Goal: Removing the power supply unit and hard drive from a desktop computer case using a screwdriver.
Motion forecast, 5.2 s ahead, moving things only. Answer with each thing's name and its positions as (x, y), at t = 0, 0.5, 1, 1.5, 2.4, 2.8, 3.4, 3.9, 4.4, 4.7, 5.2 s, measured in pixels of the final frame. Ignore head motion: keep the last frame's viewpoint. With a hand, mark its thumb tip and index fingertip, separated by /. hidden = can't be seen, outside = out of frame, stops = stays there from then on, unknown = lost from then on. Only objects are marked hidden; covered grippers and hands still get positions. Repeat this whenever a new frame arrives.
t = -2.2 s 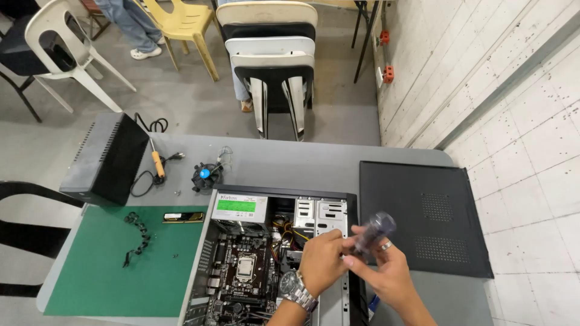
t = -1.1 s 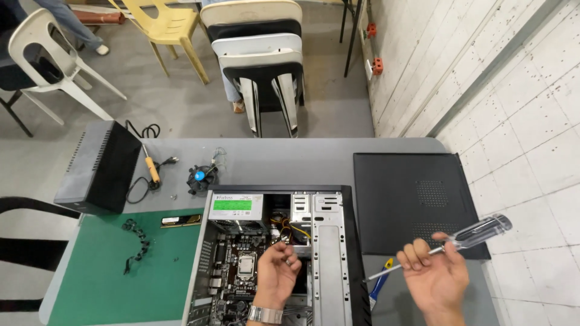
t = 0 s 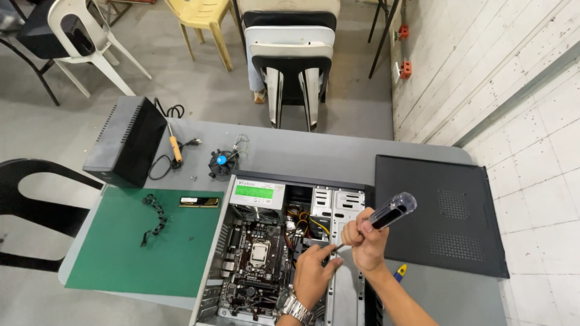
screwdriver with clear and black handle: (370, 225) (352, 218) (359, 225) (353, 227) (353, 210) (353, 228) (353, 234) (350, 225) (357, 224) (361, 233) (353, 226)
left hand: (343, 260)/(335, 244) (341, 259)/(336, 245) (341, 259)/(338, 248) (339, 259)/(338, 242) (337, 242)/(332, 250) (342, 249)/(334, 258) (344, 247)/(340, 251) (350, 244)/(337, 249) (355, 246)/(344, 244) (359, 248)/(343, 246) (351, 241)/(337, 249)
right hand: (362, 223)/(362, 232) (342, 221)/(344, 228) (347, 227)/(350, 233) (339, 230)/(344, 236) (345, 214)/(355, 193) (328, 258)/(337, 230) (345, 244)/(357, 219) (361, 248)/(358, 205) (363, 235)/(355, 205) (340, 244)/(367, 219) (345, 237)/(356, 213)

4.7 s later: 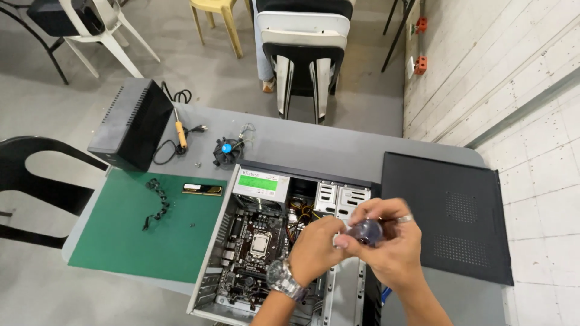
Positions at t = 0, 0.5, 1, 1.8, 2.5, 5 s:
screwdriver with clear and black handle: (362, 234) (355, 226) (344, 226) (363, 224) (399, 212) (440, 315)
left hand: (359, 247)/(343, 244) (352, 239)/(337, 247) (356, 241)/(339, 237) (352, 248)/(344, 227) (337, 250)/(338, 238) (219, 242)/(225, 249)
right hand: (340, 244)/(370, 220) (345, 237)/(359, 213) (336, 249)/(350, 213) (339, 228)/(351, 217) (418, 204)/(407, 182) (268, 242)/(261, 224)

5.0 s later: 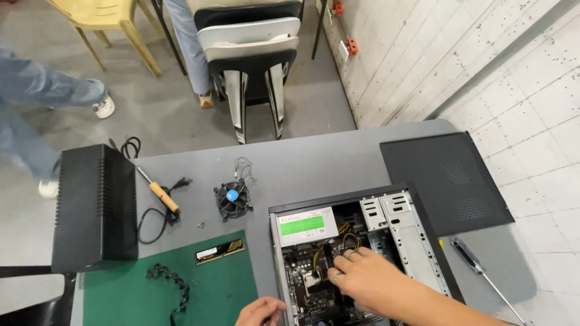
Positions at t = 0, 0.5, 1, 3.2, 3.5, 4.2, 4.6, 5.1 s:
hard drive with green circuit board: hidden (426, 134) (359, 154) stops
coiled black data cable: (179, 288) (179, 288) (179, 288) (342, 149) (343, 157) stops
bundle of multicolored power cables: (343, 243) (343, 243) (343, 243) (343, 243) (343, 243) (343, 243) (359, 261) (373, 237)
right hand: (354, 286)/(336, 270) (450, 149)/(449, 139) (371, 160)/(376, 151) unknown

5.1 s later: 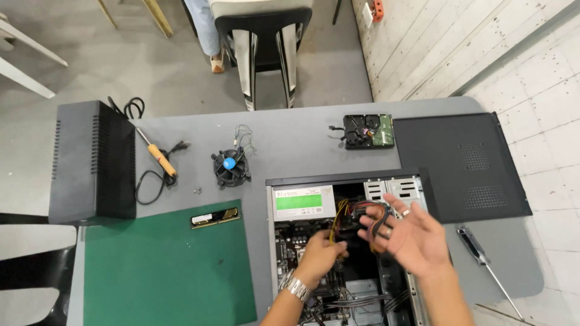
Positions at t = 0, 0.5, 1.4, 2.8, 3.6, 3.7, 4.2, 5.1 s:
bundle of multicolored power cables: (367, 220) (351, 175) stops
bundle of gray front-panel wires: (362, 301) (362, 301) (368, 308) (365, 324) (367, 319) (368, 317) (348, 309) (348, 309)
left hand: (343, 245)/(338, 235) (343, 162)/(344, 176) (286, 274)/(263, 254) outside (218, 290)/(223, 284) (221, 295)/(226, 291) (263, 299)/(271, 296) (277, 300)/(257, 314)
right hand: (408, 203)/(382, 198) (364, 164)/(356, 160) (350, 318)/(353, 296) outside/(374, 317) (365, 319)/(359, 312) (366, 318)/(360, 304) (437, 282)/(424, 282) (460, 267)/(487, 256)

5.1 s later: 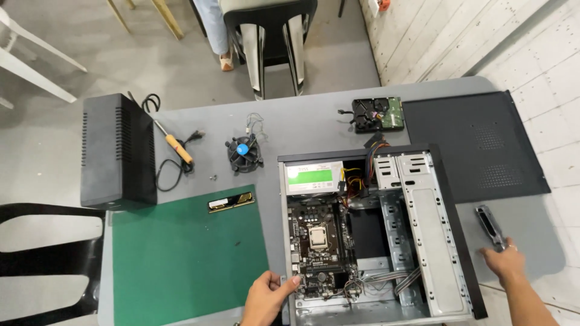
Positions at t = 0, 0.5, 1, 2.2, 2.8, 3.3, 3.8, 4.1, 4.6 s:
screwdriver with clear and black handle: (499, 245) (480, 269) (468, 275) (421, 256) (476, 239) (376, 217) (188, 220) (184, 216) (183, 215)
open desktop computer case: (375, 235) (363, 242) (360, 242) (321, 230) (374, 229) (360, 232) stops
left hand: (297, 275)/(278, 288) (278, 270)/(264, 289) (289, 287)/(271, 299) unknown
right hand: (480, 248)/(508, 237) (462, 271)/(466, 269) (453, 264)/(467, 271) (410, 249)/(414, 249) (457, 238)/(482, 237) (375, 225)/(384, 209) (197, 240)/(207, 225) stops

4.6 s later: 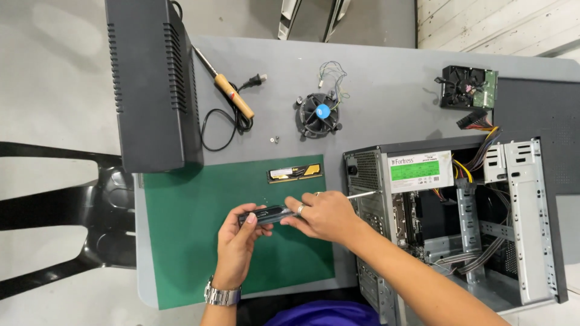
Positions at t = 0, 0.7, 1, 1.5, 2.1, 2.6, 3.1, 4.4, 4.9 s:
left hand: (253, 217)/(255, 207) (254, 195)/(259, 202) (246, 198)/(250, 196) (249, 213)/(240, 196) (248, 211)/(248, 195) (259, 220)/(250, 197) (250, 211)/(240, 201) (244, 194)/(242, 229) (247, 197)/(259, 215)
right hand: (283, 221)/(292, 202) (288, 212)/(292, 191) (326, 232)/(325, 220) (375, 199)/(372, 185) (371, 204)/(372, 186) (372, 195)/(373, 186) (379, 193)/(374, 186) (381, 187)/(375, 185) (378, 184)/(374, 185)

